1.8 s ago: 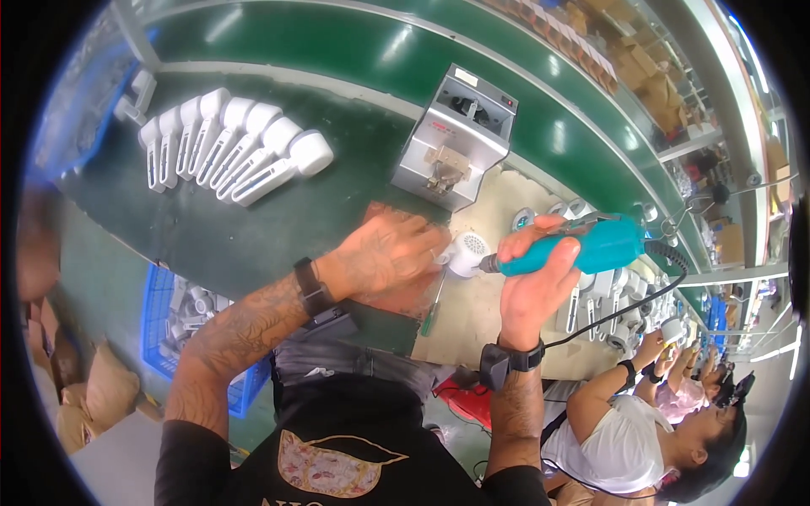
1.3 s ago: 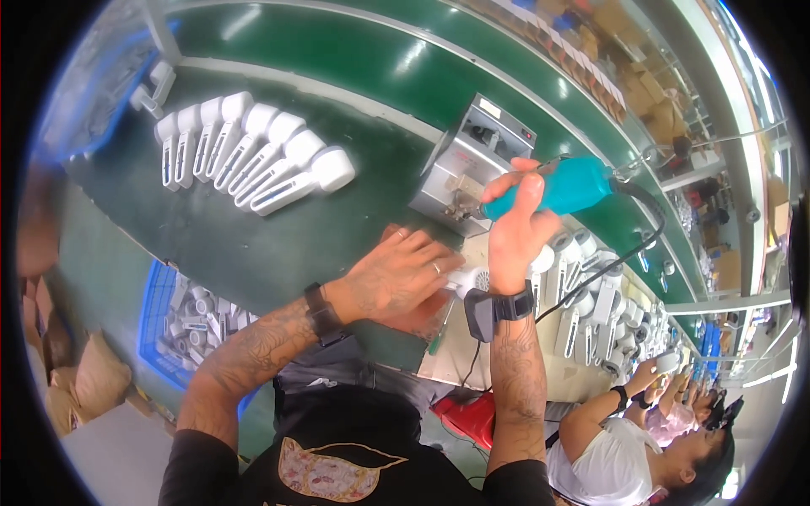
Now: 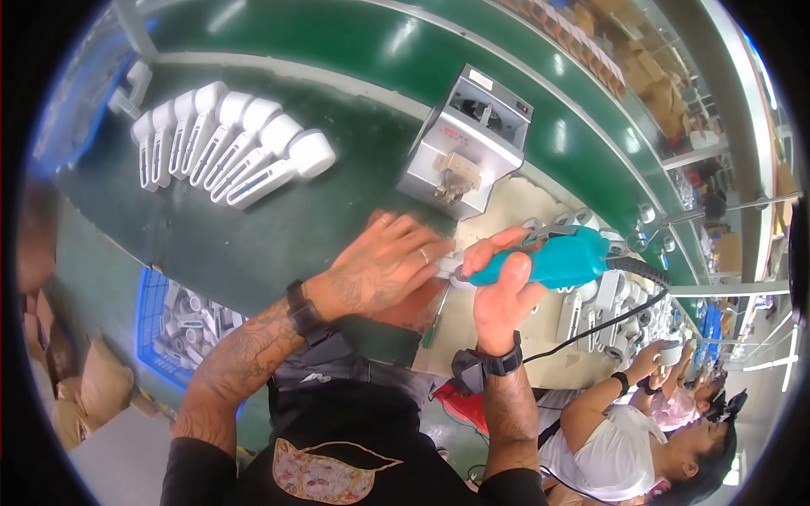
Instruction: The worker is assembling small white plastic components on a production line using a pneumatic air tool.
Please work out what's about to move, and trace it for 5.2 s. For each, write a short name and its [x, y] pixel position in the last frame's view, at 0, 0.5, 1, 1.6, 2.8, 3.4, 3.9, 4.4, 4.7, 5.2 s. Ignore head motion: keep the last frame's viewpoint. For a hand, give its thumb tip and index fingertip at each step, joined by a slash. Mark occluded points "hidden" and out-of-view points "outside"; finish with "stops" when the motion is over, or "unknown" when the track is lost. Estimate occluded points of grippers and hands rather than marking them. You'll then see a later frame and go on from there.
teal electric screwdriver: [544, 263] [527, 252] [574, 363] [560, 363] [559, 399] [556, 394] [579, 342] [575, 195] [535, 152] [555, 233]
white handheld lint remover: [449, 267] [438, 271] [321, 206] [306, 193] [298, 199] stops
white handheld lint remover: hidden hidden [536, 268] [536, 268] [536, 268] [527, 240] [460, 284] [456, 272] [434, 270] [446, 268]
left hand: [431, 271]/[448, 245] [423, 280]/[448, 255] [314, 237]/[314, 207] [301, 214]/[285, 177] [481, 266]/[477, 254] [515, 256]/[501, 238] [446, 287]/[447, 268] [438, 275]/[447, 246] stops
right hand: [519, 259]/[498, 235] [513, 261]/[496, 239] [576, 375]/[549, 328] [555, 383]/[531, 327] [538, 418]/[524, 366] [541, 415]/[527, 360] [583, 352]/[550, 305] [578, 184]/[540, 158] [521, 135]/[498, 131] [543, 225]/[512, 200]

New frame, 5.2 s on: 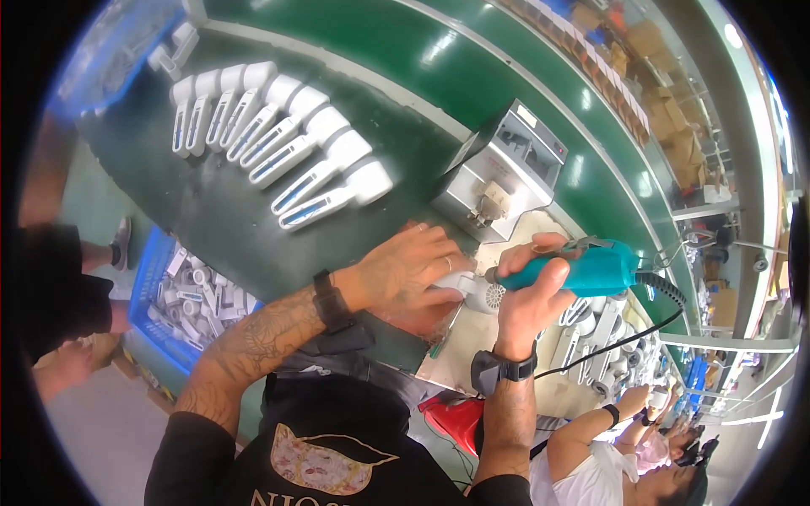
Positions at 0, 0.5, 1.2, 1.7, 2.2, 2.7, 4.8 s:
teal electric screwdriver: [572, 271] [558, 269] [581, 217] [574, 236] [558, 297] [549, 299] [518, 368]
white handheld lint remover: [468, 287] [463, 286] [467, 287] [468, 288] [466, 287] [462, 285] [355, 227]
left hand: [456, 297]/[468, 266] [453, 297]/[465, 269] [454, 297]/[466, 267] [450, 287]/[465, 266] [448, 286]/[465, 269] [450, 286]/[468, 266] [320, 236]/[319, 179]
right hand: [565, 264]/[538, 235] [544, 263]/[523, 242] [565, 201]/[543, 186] [555, 217]/[531, 208] [544, 293]/[526, 263] [531, 292]/[513, 276] [489, 376]/[481, 338]

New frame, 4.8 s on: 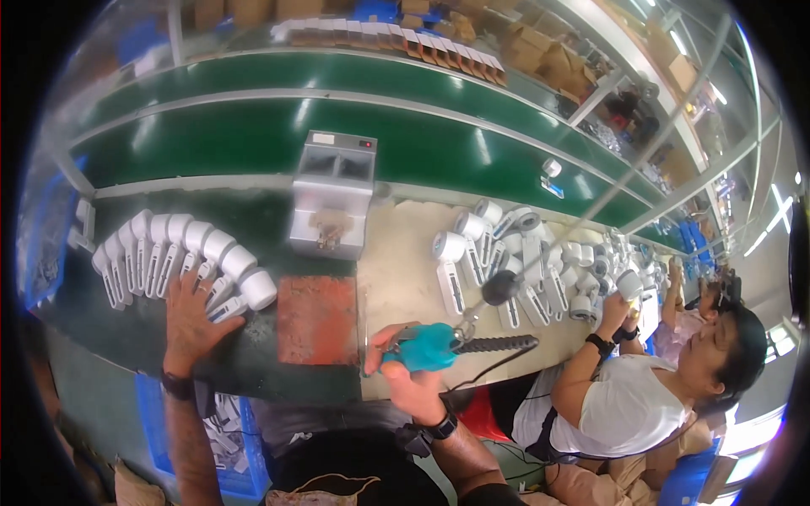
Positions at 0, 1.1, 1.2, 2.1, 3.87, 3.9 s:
teal electric screwdriver: [421, 347] [428, 353] [435, 352] [420, 362] [440, 407] [446, 414]
bunch of four white lint removers: [157, 254] [157, 254] [157, 254] [172, 373] hidden hidden
left hand: [237, 322]/[213, 279] [135, 415]/[116, 419] [134, 358]/[107, 349] [207, 391]/[176, 382] [243, 323]/[237, 304] [273, 324]/[267, 306]
right hand: [383, 366]/[377, 338] [419, 365]/[397, 330] [425, 365]/[403, 331] [432, 361]/[411, 348] [418, 435]/[411, 384] [419, 439]/[413, 387]

